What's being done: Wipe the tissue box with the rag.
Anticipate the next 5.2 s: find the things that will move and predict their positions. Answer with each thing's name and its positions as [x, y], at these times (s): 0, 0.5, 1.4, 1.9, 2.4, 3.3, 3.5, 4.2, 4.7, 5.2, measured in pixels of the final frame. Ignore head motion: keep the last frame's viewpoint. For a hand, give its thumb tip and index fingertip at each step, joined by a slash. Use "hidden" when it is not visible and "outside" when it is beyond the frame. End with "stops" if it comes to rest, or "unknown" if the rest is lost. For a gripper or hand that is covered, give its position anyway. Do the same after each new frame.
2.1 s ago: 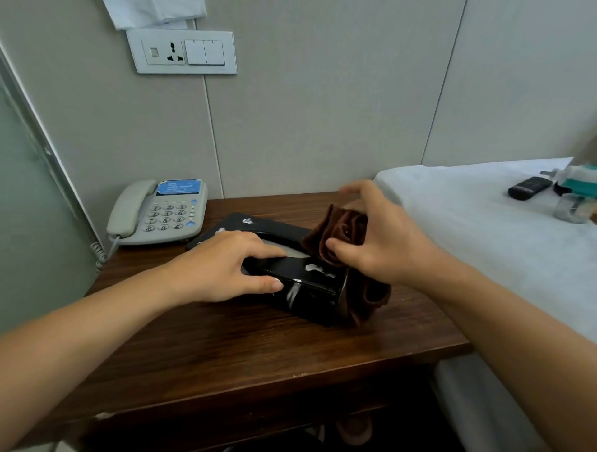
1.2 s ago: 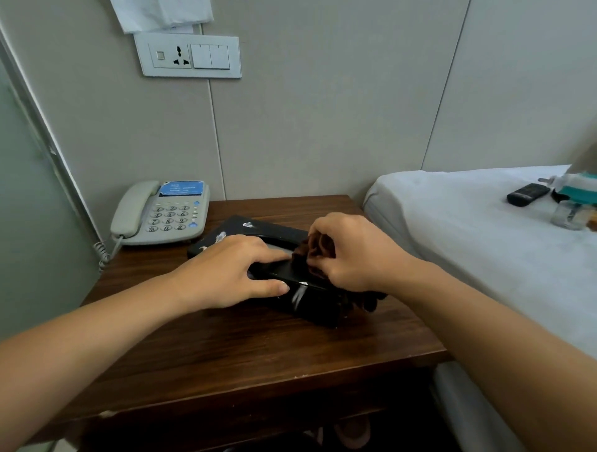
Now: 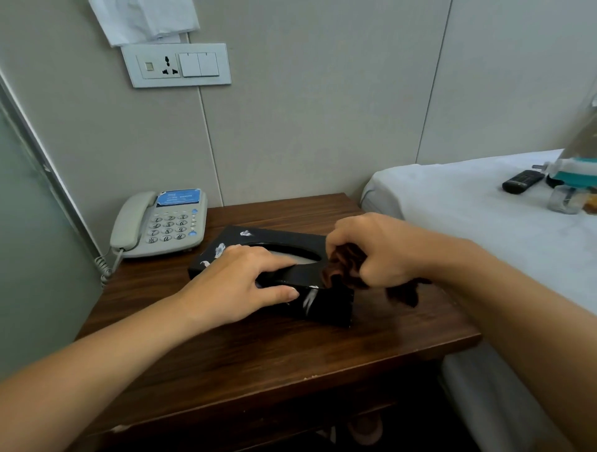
black tissue box: [276, 270] [279, 270] [281, 269] [312, 266] [312, 267] [304, 267] [304, 271] [298, 272] stops
brown rag: [353, 267] [378, 254] [330, 240] [334, 241] [338, 260] [334, 275] [350, 260] [342, 232] [345, 223] [340, 249]
left hand: [295, 289]/[305, 255] [313, 285]/[311, 257] [216, 302]/[261, 262] [304, 317]/[301, 264] [300, 313]/[303, 261] [300, 315]/[302, 264] [301, 314]/[307, 252] [288, 264]/[306, 224] [301, 273]/[310, 209] [271, 309]/[298, 252]
right hand: [360, 269]/[335, 266] [383, 255]/[357, 242] [312, 245]/[318, 229] [321, 250]/[333, 249] [331, 268]/[327, 260] [321, 287]/[317, 279] [332, 264]/[336, 241] [329, 232]/[318, 205] [327, 223]/[329, 194] [328, 255]/[325, 221]

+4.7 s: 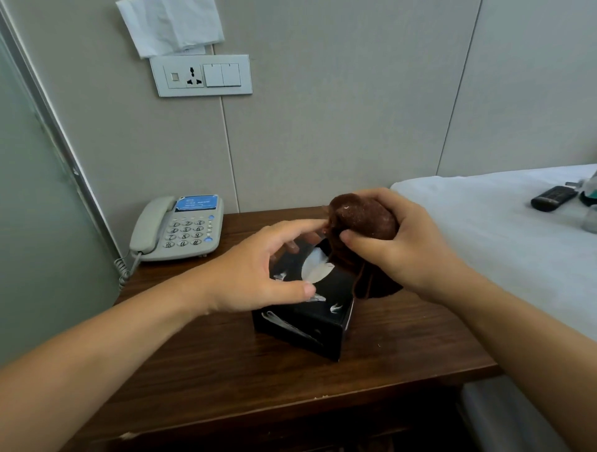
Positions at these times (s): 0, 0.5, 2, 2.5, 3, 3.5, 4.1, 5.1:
black tissue box: [312, 284] [311, 282] [323, 284] [319, 286] [333, 289] stops
brown rag: [362, 238] [356, 264] [364, 286] [369, 289] [375, 285] [360, 290] [359, 294] [346, 281]
left hand: [315, 288]/[327, 222] [283, 322]/[313, 265] [315, 332]/[317, 280] [267, 336]/[316, 273] [295, 355]/[331, 284] [296, 354]/[333, 280] [294, 352]/[333, 280] [290, 323]/[321, 245]
right hand: [344, 237]/[346, 208] [343, 269]/[341, 234] [348, 295]/[335, 282] [348, 299]/[337, 286] [365, 303]/[351, 287] [349, 308]/[333, 298] [351, 311]/[331, 302] [334, 286]/[330, 250]

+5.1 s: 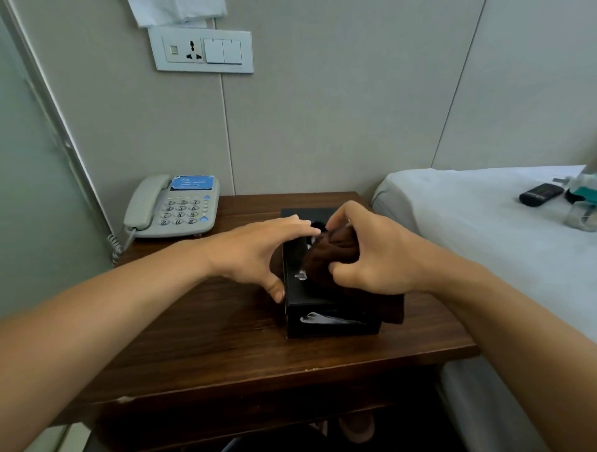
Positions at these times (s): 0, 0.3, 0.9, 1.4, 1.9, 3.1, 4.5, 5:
black tissue box: [325, 272] [326, 272] [326, 272] [326, 273] [327, 274] [331, 273] [278, 268] [281, 284]
brown rag: [340, 261] [318, 262] [314, 268] [314, 271] [299, 257] [397, 257] [363, 221] [334, 234]
left hand: [283, 301]/[317, 227] [285, 294]/[312, 232] [288, 296]/[316, 239] [289, 295]/[318, 240] [285, 294]/[311, 242] [369, 296]/[343, 250] [247, 295]/[291, 235] [269, 321]/[298, 248]
right hand: [328, 266]/[327, 231] [310, 268]/[299, 249] [301, 281]/[299, 276] [304, 284]/[298, 282] [289, 264]/[279, 256] [378, 235]/[378, 230] [349, 198]/[357, 193] [329, 211]/[313, 212]

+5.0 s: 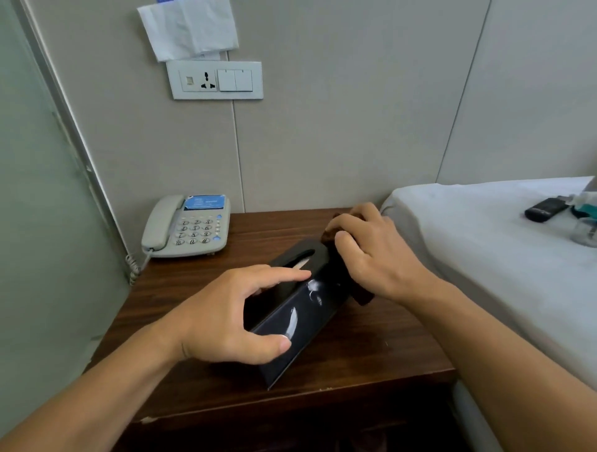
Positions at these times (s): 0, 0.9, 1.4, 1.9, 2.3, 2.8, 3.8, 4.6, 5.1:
black tissue box: [297, 308] [284, 292] [284, 290] [282, 291] [281, 289] [281, 286] [282, 294] [281, 285] [290, 293]
brown rag: [345, 256] [342, 263] [351, 267] [349, 252] [332, 275] [330, 280] [330, 271] [304, 293] [379, 311]
left hand: [287, 344]/[312, 272] [272, 328]/[295, 252] [272, 337]/[295, 254] [272, 342]/[296, 255] [275, 341]/[298, 258] [274, 337]/[290, 255] [280, 343]/[297, 259] [273, 331]/[290, 255] [289, 359]/[299, 249]
right hand: [340, 234]/[325, 235] [328, 261]/[321, 242] [340, 250]/[334, 234] [338, 231]/[334, 216] [317, 281]/[313, 262] [314, 284]/[307, 268] [311, 260]/[306, 246] [288, 303]/[278, 287] [343, 287]/[340, 279]

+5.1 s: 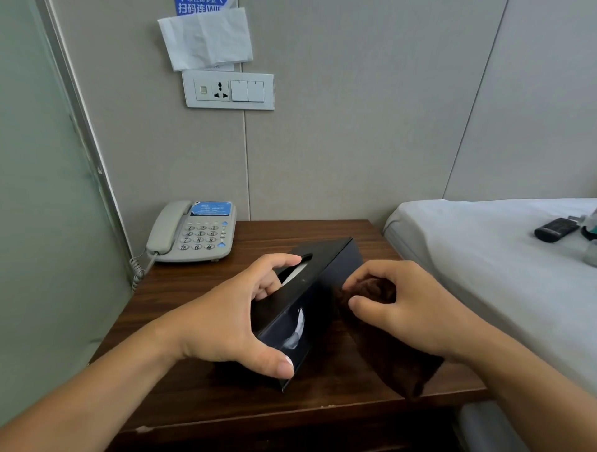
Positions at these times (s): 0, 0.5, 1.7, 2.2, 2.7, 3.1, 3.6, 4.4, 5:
black tissue box: [294, 303] [295, 305] [288, 315] [279, 299] [277, 290] [276, 285] [275, 282] [270, 281] [280, 281]
brown rag: [384, 326] [345, 289] [323, 299] [326, 270] [315, 288] [304, 298] [301, 309] [293, 280] [294, 315]
left hand: [291, 372]/[305, 258] [298, 369]/[310, 259] [306, 393]/[309, 244] [285, 348]/[284, 230] [275, 353]/[291, 257] [272, 343]/[280, 248] [274, 342]/[280, 250] [271, 343]/[280, 251] [270, 361]/[279, 240]
right hand: [349, 299]/[346, 291] [312, 293]/[340, 264] [310, 293]/[301, 278] [324, 275]/[326, 241] [305, 284]/[304, 261] [298, 308]/[287, 276] [289, 329]/[281, 310] [287, 291]/[287, 260] [289, 332]/[281, 305]

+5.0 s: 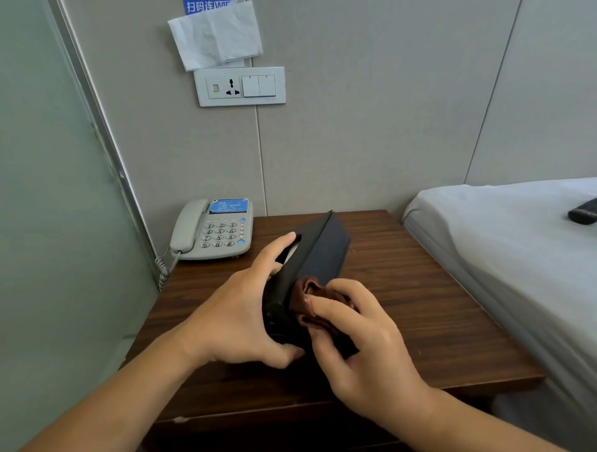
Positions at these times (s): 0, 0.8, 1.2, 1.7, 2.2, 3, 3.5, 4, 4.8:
black tissue box: [303, 274] [293, 269] [295, 252] [297, 241] [298, 241] [296, 258] [320, 262] [318, 227] [355, 230]
brown rag: [319, 308] [326, 276] [325, 244] [313, 270] [310, 262] [320, 276] [379, 240] [401, 223] [387, 192]
left hand: [297, 353]/[301, 233] [297, 348]/[287, 258] [307, 313]/[288, 242] [309, 309]/[286, 236] [310, 309]/[290, 240] [276, 334]/[287, 249] [298, 328]/[309, 245] [309, 272]/[297, 210] [357, 238]/[351, 189]
right hand: [315, 324]/[305, 298] [322, 282]/[309, 251] [314, 235]/[322, 218] [306, 275]/[299, 261] [305, 259]/[295, 244] [309, 303]/[313, 253] [364, 238]/[368, 208] [377, 215]/[384, 189] [408, 174]/[381, 165]

